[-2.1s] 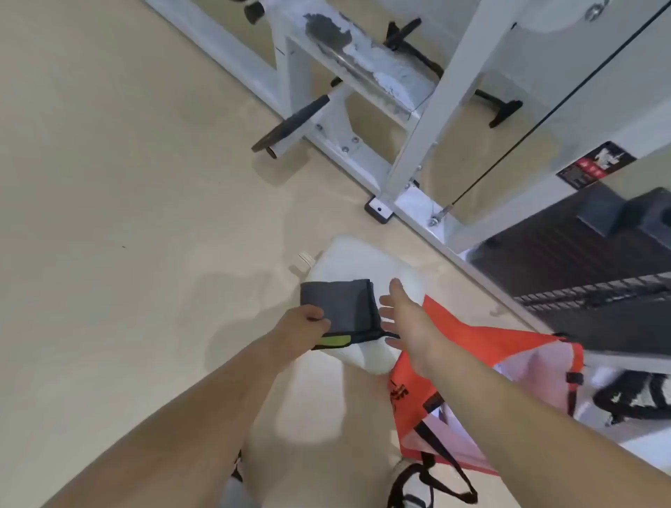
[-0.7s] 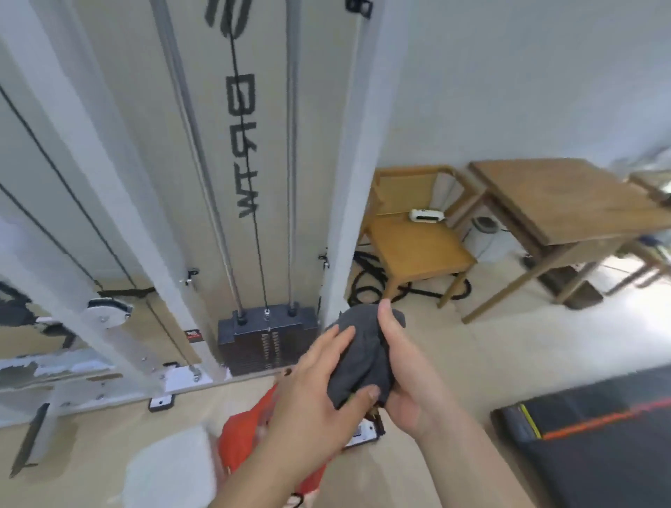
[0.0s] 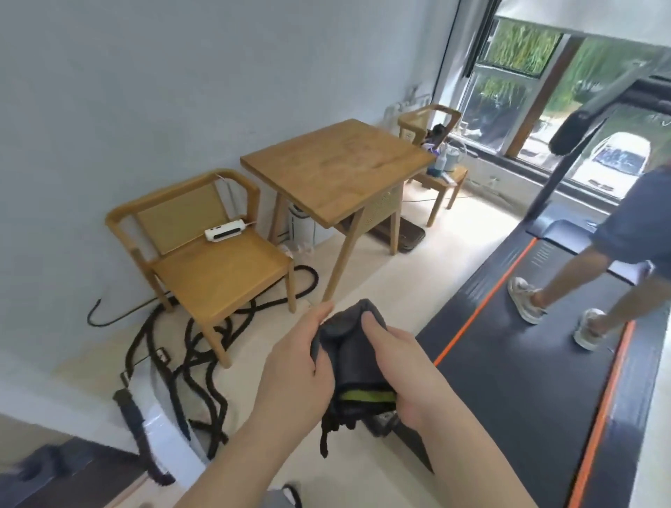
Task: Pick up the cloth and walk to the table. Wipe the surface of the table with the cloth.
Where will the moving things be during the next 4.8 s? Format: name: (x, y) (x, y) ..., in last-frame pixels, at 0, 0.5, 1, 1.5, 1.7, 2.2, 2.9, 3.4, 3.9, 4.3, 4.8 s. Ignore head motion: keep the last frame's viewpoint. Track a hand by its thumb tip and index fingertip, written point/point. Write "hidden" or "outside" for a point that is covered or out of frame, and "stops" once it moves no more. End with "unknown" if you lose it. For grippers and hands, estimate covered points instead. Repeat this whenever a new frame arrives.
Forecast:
dark gray cloth with green stripe: (354, 367) (339, 195) (335, 176) (340, 168) (334, 180) (339, 184) (340, 185) (326, 188) (319, 191) (315, 170) (306, 178)
left hand: (322, 338)/(337, 301) (327, 187)/(333, 168) (323, 167)/(327, 170) (324, 158)/(324, 159) (320, 179)/(314, 180) (300, 187)/(294, 179) (300, 187)/(293, 179) (294, 187)/(293, 178) (289, 188)/(293, 179) (281, 171)/(284, 169) (278, 176)/(262, 162)
right hand: (364, 311)/(351, 329) (353, 178)/(344, 187) (332, 165)/(332, 171) (355, 161)/(355, 162) (336, 176)/(339, 173) (323, 188)/(331, 182) (332, 187)/(337, 181) (314, 192)/(320, 184) (305, 193)/(316, 193) (299, 168)/(312, 165) (294, 183)/(301, 174)

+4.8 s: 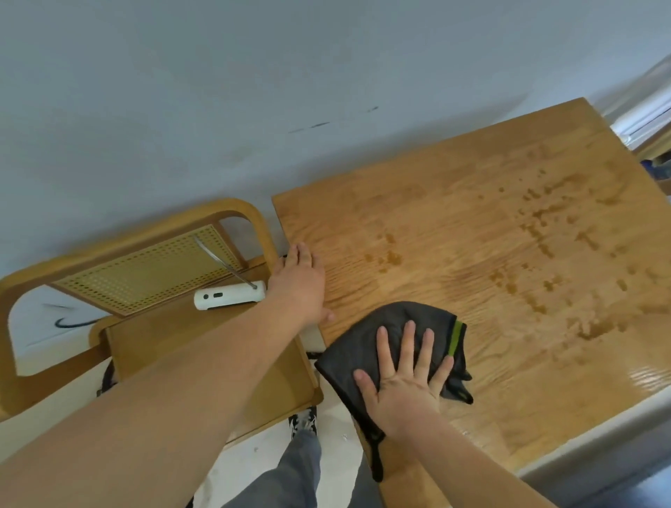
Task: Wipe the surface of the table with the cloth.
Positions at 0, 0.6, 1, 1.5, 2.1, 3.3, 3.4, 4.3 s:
dark gray cloth with green stripe: (396, 356) (393, 270) (393, 229) (373, 237) (351, 223) (421, 289) (454, 306) (494, 428)
left hand: (334, 312)/(313, 245) (324, 316)/(318, 248) (323, 312)/(318, 244) (322, 312)/(321, 253) (323, 311)/(318, 249) (324, 314)/(315, 247) (324, 316)/(315, 248) (437, 463)/(402, 376)
right hand: (361, 363)/(389, 325) (361, 284)/(375, 253) (371, 230)/(375, 202) (347, 256)/(345, 229) (319, 236)/(325, 205) (403, 295)/(412, 265) (430, 307)/(445, 280) (485, 462)/(471, 422)

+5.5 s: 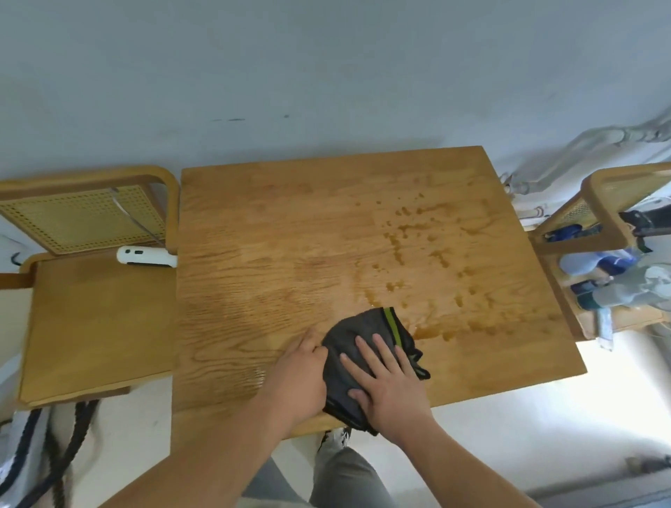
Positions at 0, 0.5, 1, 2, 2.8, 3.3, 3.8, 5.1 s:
dark gray cloth with green stripe: (369, 361) (350, 355) (358, 337) (351, 279) (344, 287) (331, 245) (328, 277) (303, 203)
left hand: (320, 371)/(328, 348) (308, 380)/(303, 344) (350, 363)/(361, 328) (285, 334)/(282, 268) (287, 333)/(282, 267) (285, 329)/(280, 264) (260, 280)/(267, 242) (271, 288)/(263, 227)
right hand: (354, 392)/(349, 362) (325, 394)/(321, 362) (381, 351)/(374, 328) (324, 294)/(339, 252) (315, 324)/(330, 278) (300, 266)/(317, 226) (311, 312)/(312, 244) (293, 219)/(284, 197)

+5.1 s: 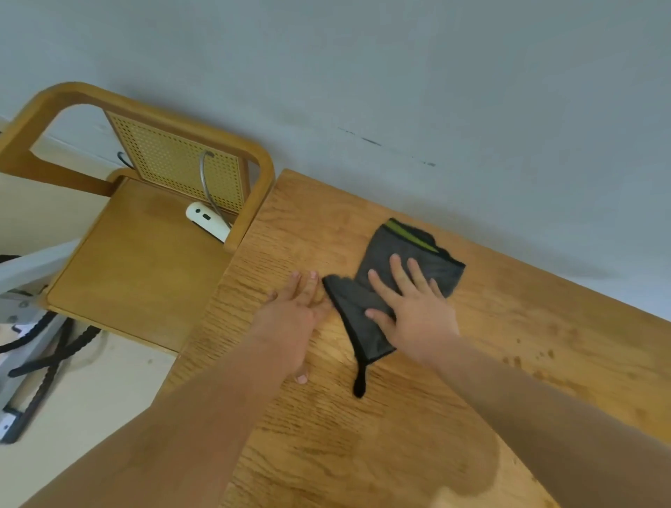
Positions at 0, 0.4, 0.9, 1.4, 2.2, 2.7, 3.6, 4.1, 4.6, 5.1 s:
dark gray cloth with green stripe: (393, 290) (431, 264) (425, 293) (406, 393) outside outside outside outside outside outside
left hand: (299, 376)/(331, 289) (300, 372)/(331, 284) (301, 375)/(332, 285) (301, 378)/(327, 287) outside/(392, 506) outside/(393, 500) outside outside outside outside
right hand: (371, 305)/(374, 267) (408, 264)/(422, 238) (402, 298)/(417, 270) (395, 406)/(396, 364) outside outside outside outside outside outside

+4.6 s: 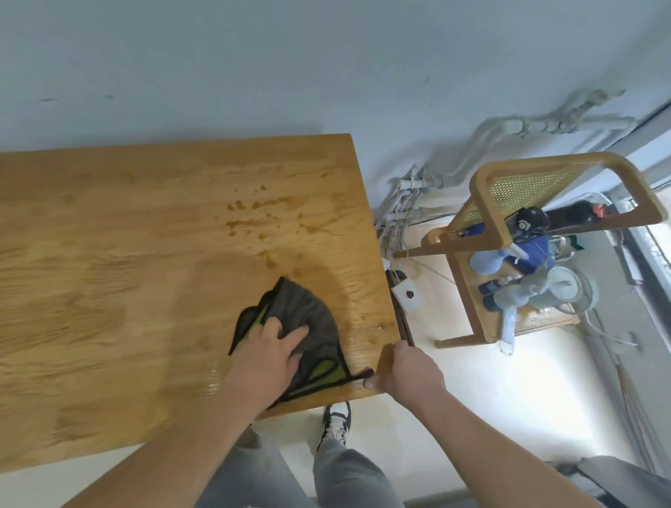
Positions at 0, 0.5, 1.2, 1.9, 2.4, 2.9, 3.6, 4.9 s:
dark gray cloth with green stripe: (291, 340) (290, 333) (341, 362) (369, 300) (376, 326) (372, 353) (286, 295) (290, 280)
left hand: (301, 350)/(303, 323) (298, 336)/(291, 311) (353, 376)/(359, 349) (370, 330)/(392, 302) (370, 357)/(396, 325) (369, 389)/(388, 355) (274, 326)/(290, 303) (287, 297)/(296, 278)
right hand: (372, 382)/(395, 357) (381, 368)/(399, 364) (394, 360)/(394, 362) (406, 370)/(395, 367) (414, 371)/(410, 371) (415, 370)/(412, 372) (345, 295)/(386, 247) (344, 277)/(381, 238)

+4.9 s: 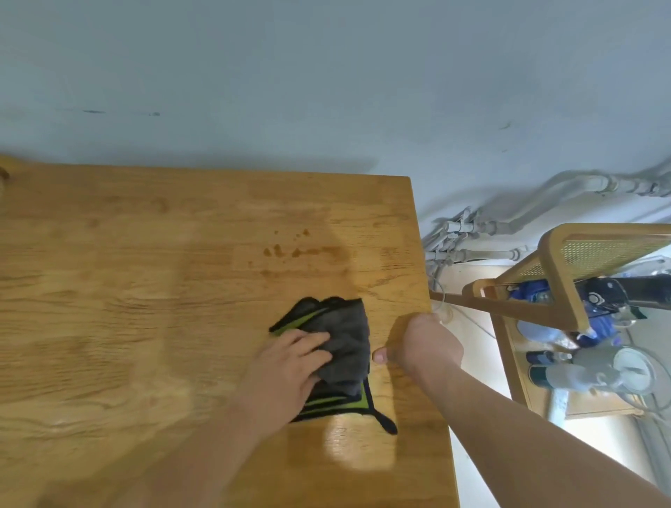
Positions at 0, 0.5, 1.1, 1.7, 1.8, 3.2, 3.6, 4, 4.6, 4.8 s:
dark gray cloth with green stripe: (327, 356) (354, 306) (411, 286) (319, 317) (318, 311) (305, 294) (316, 276) (281, 236) (351, 270) (359, 216)
left hand: (322, 378)/(334, 355) (347, 306)/(370, 293) (408, 295)/(425, 277) (304, 329)/(327, 311) (314, 329)/(327, 301) (290, 312)/(314, 295) (307, 302)/(328, 285) (286, 254)/(293, 230) (338, 282)/(362, 269) (350, 219)/(368, 207)
right hand: (389, 355)/(438, 311) (401, 348)/(440, 307) (382, 351)/(429, 323) (376, 358)/(437, 309) (378, 357)/(442, 311) (346, 330)/(360, 245) (346, 327)/(359, 245) (346, 327)/(357, 242) (385, 298)/(403, 231) (386, 293)/(404, 229)

